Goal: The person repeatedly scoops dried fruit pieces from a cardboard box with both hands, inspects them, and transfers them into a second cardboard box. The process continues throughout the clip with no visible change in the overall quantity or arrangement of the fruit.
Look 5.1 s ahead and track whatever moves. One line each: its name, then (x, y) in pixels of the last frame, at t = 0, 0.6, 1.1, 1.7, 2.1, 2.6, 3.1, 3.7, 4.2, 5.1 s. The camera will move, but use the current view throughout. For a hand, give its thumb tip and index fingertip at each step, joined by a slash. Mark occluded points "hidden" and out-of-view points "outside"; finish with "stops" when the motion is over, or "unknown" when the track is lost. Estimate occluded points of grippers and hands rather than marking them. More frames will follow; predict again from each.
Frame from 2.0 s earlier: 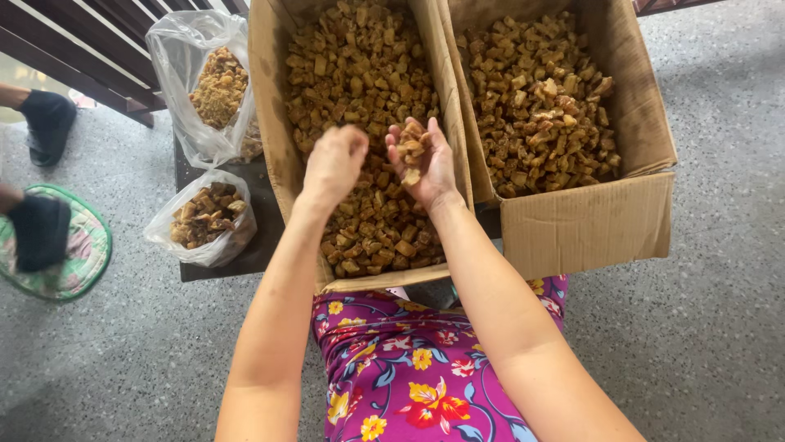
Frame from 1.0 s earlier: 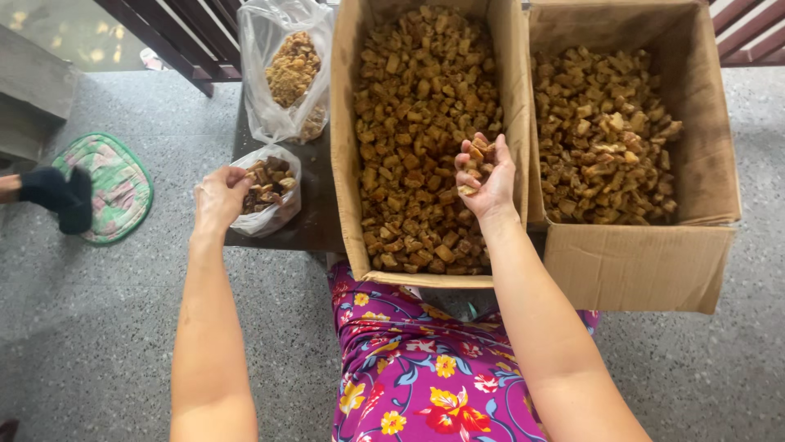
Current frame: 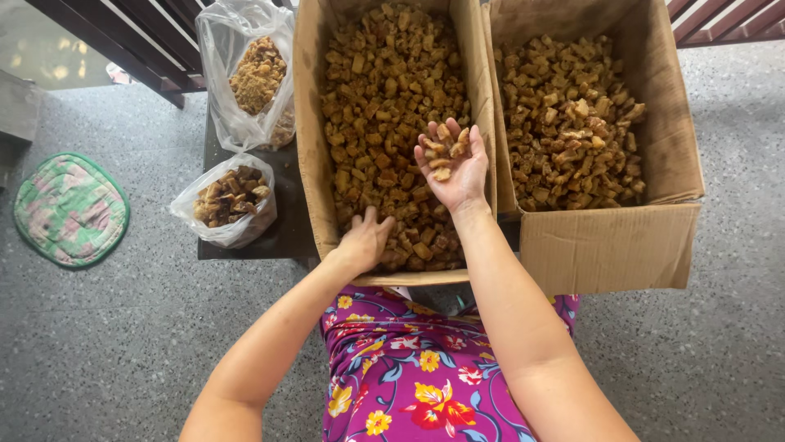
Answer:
handful of dried fruit pieces: (446, 149) (434, 150) (433, 141) (436, 147) (431, 146) (433, 150) (432, 149) (429, 151) (504, 117) hidden
left hand: (394, 256)/(394, 218) (425, 166)/(433, 119) (407, 121)/(410, 94) (430, 104)/(438, 102) (406, 99)/(413, 92) (421, 125)/(425, 118) (423, 124)/(428, 118) (377, 119)/(382, 106) (357, 140)/(358, 128) (370, 229)/(375, 236)
right hand: (475, 129)/(451, 123) (469, 123)/(430, 114) (473, 125)/(431, 110) (469, 123)/(426, 110) (470, 122)/(429, 111) (468, 125)/(426, 114) (463, 121)/(421, 119) (459, 119)/(422, 116) (553, 94)/(516, 99) (419, 153)/(421, 136)

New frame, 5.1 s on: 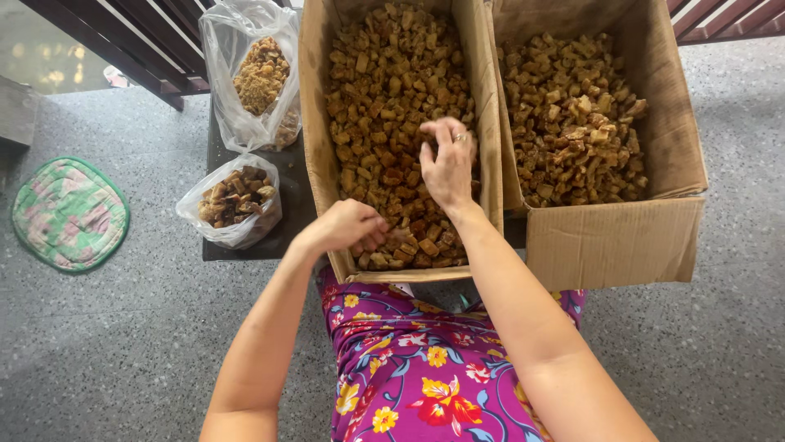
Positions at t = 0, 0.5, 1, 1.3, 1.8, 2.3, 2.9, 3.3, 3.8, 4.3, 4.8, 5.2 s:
oblong reddish dried fruit piece: hidden hidden (421, 210) (403, 176) (388, 156) (391, 156) (395, 166) (391, 160) (378, 163) (199, 203) hidden hidden
left hand: (376, 223)/(381, 231) (422, 262)/(425, 249) (415, 211)/(418, 210) (390, 172)/(404, 169) (385, 176)/(378, 142) (381, 161)/(388, 156) (397, 163)/(394, 171) (381, 164)/(391, 167) (376, 174)/(367, 147) (212, 203)/(195, 186) (368, 158)/(373, 143) (292, 152)/(288, 143)
right hand: (424, 146)/(425, 130) (440, 149)/(439, 137) (445, 139)/(446, 131) (417, 140)/(410, 144) (414, 150)/(406, 145) (412, 149)/(404, 152) (402, 158)/(396, 163) (414, 144)/(402, 152) (419, 155)/(407, 136) (426, 158)/(420, 139) (415, 152)/(399, 141) (441, 139)/(433, 130)

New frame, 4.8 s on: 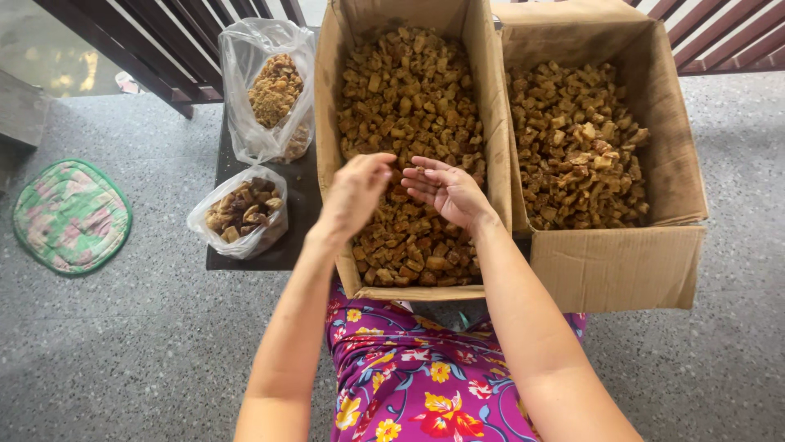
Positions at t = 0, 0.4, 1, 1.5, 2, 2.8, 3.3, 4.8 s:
left hand: (385, 174)/(390, 159) (309, 164)/(306, 156) (383, 203)/(378, 202) (400, 188)/(407, 182) (306, 164)/(309, 152) (270, 227)/(244, 208) (254, 232)/(254, 226) (375, 140)/(392, 134)
right hand: (430, 170)/(414, 158) (455, 158)/(447, 149) (451, 161)/(448, 157) (429, 167)/(420, 163) (434, 166)/(426, 161) (445, 162)/(442, 158) (444, 163)/(440, 158) (463, 150)/(462, 150)

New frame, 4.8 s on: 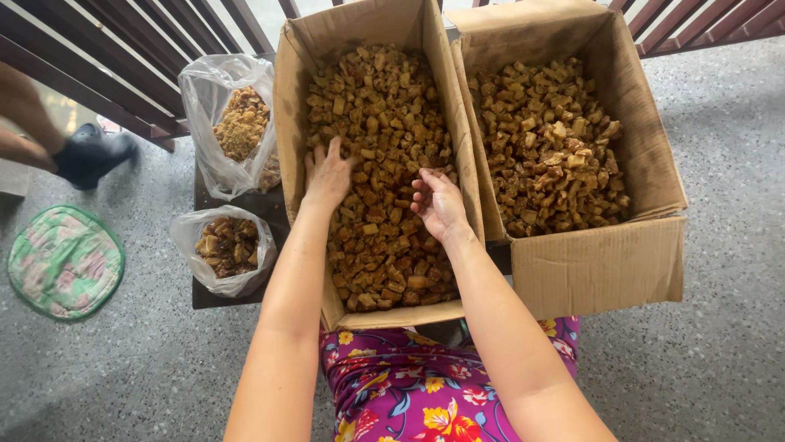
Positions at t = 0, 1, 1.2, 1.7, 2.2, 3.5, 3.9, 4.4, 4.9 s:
small dark dried fruit piece: hidden (325, 205) (209, 226) hidden hidden hidden hidden hidden hidden
left hand: (340, 170)/(357, 160) (310, 203)/(319, 195) (203, 228)/(203, 221) (269, 166)/(272, 156) (370, 182)/(334, 155) (391, 274)/(385, 240) (400, 207)/(409, 177) (354, 158)/(358, 147) (346, 150)/(368, 138)
right hand: (426, 172)/(424, 172) (415, 179)/(416, 178) (415, 182)/(416, 180) (426, 181)/(427, 176) (428, 180)/(429, 174) (417, 184)/(415, 179) (431, 161)/(405, 168) (462, 150)/(417, 149) (444, 155)/(410, 163)

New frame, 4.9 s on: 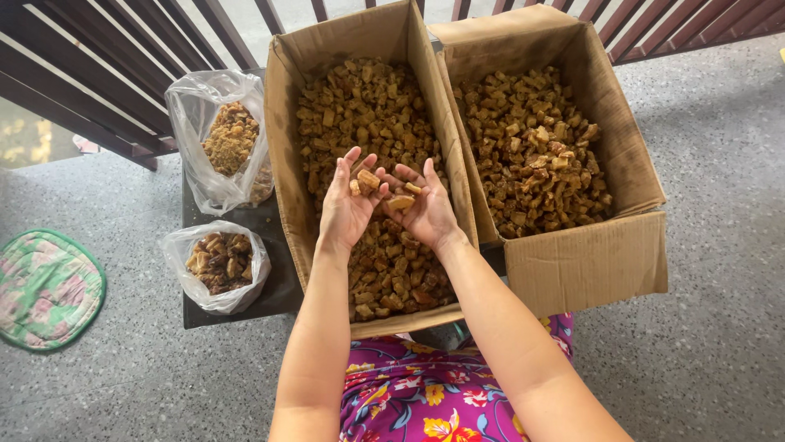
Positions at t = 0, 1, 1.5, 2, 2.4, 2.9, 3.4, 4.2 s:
cardboard box of dried fruit with open flap: (546, 165) (546, 165) (546, 165) (546, 165) (546, 165) (546, 165) (546, 165) (529, 165)
handful of dried fruit pieces: (386, 192) (400, 196) (390, 193) (390, 198) (394, 195) (411, 205) (403, 196) hidden
left hand: (339, 160)/(359, 148) (392, 187)/(388, 174) (373, 178)/(381, 177) (379, 182)/(388, 186) (377, 182)/(386, 181) (401, 194)/(404, 162) (320, 161)/(328, 153) (328, 157)/(331, 152)
right hand: (435, 163)/(401, 172) (415, 166)/(395, 180) (398, 171)/(389, 183) (393, 179)/(384, 177) (404, 173)/(389, 178) (425, 164)/(396, 175) (422, 162)/(394, 168) (625, 149)/(630, 142)

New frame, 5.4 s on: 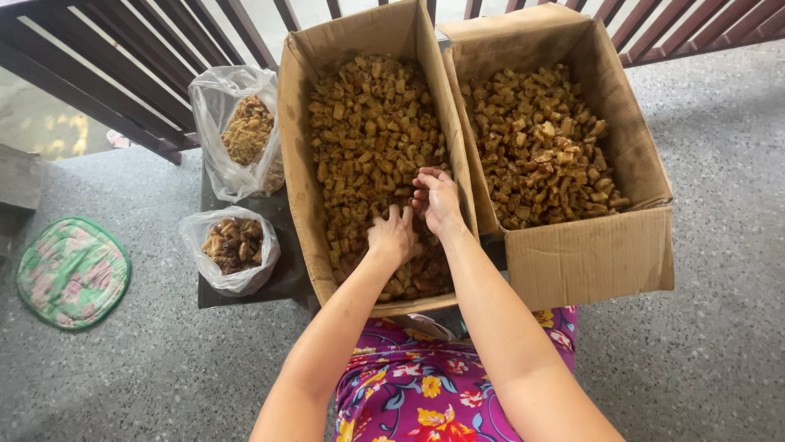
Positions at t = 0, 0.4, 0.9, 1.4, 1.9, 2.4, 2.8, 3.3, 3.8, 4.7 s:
handful of dried fruit pieces: hidden (393, 186) (408, 177) (403, 189) (404, 181) (398, 183) (409, 173) (413, 180) (443, 163) hidden
left hand: (415, 239)/(405, 209) (405, 187)/(399, 172) (356, 161)/(354, 143) (368, 155)/(373, 141) (393, 172)/(389, 163) (379, 161)/(388, 165) (383, 160)/(389, 152) (343, 146)/(367, 127) (309, 150)/(330, 147) (435, 241)/(429, 203)
right hand: (422, 176)/(422, 171) (431, 164)/(416, 169) (455, 152)/(407, 147) (415, 163)/(394, 166) (415, 161)/(402, 164) (401, 169)/(393, 164) (442, 153)/(404, 152) (446, 153)/(406, 150) (463, 140)/(447, 133) (438, 151)/(429, 152)

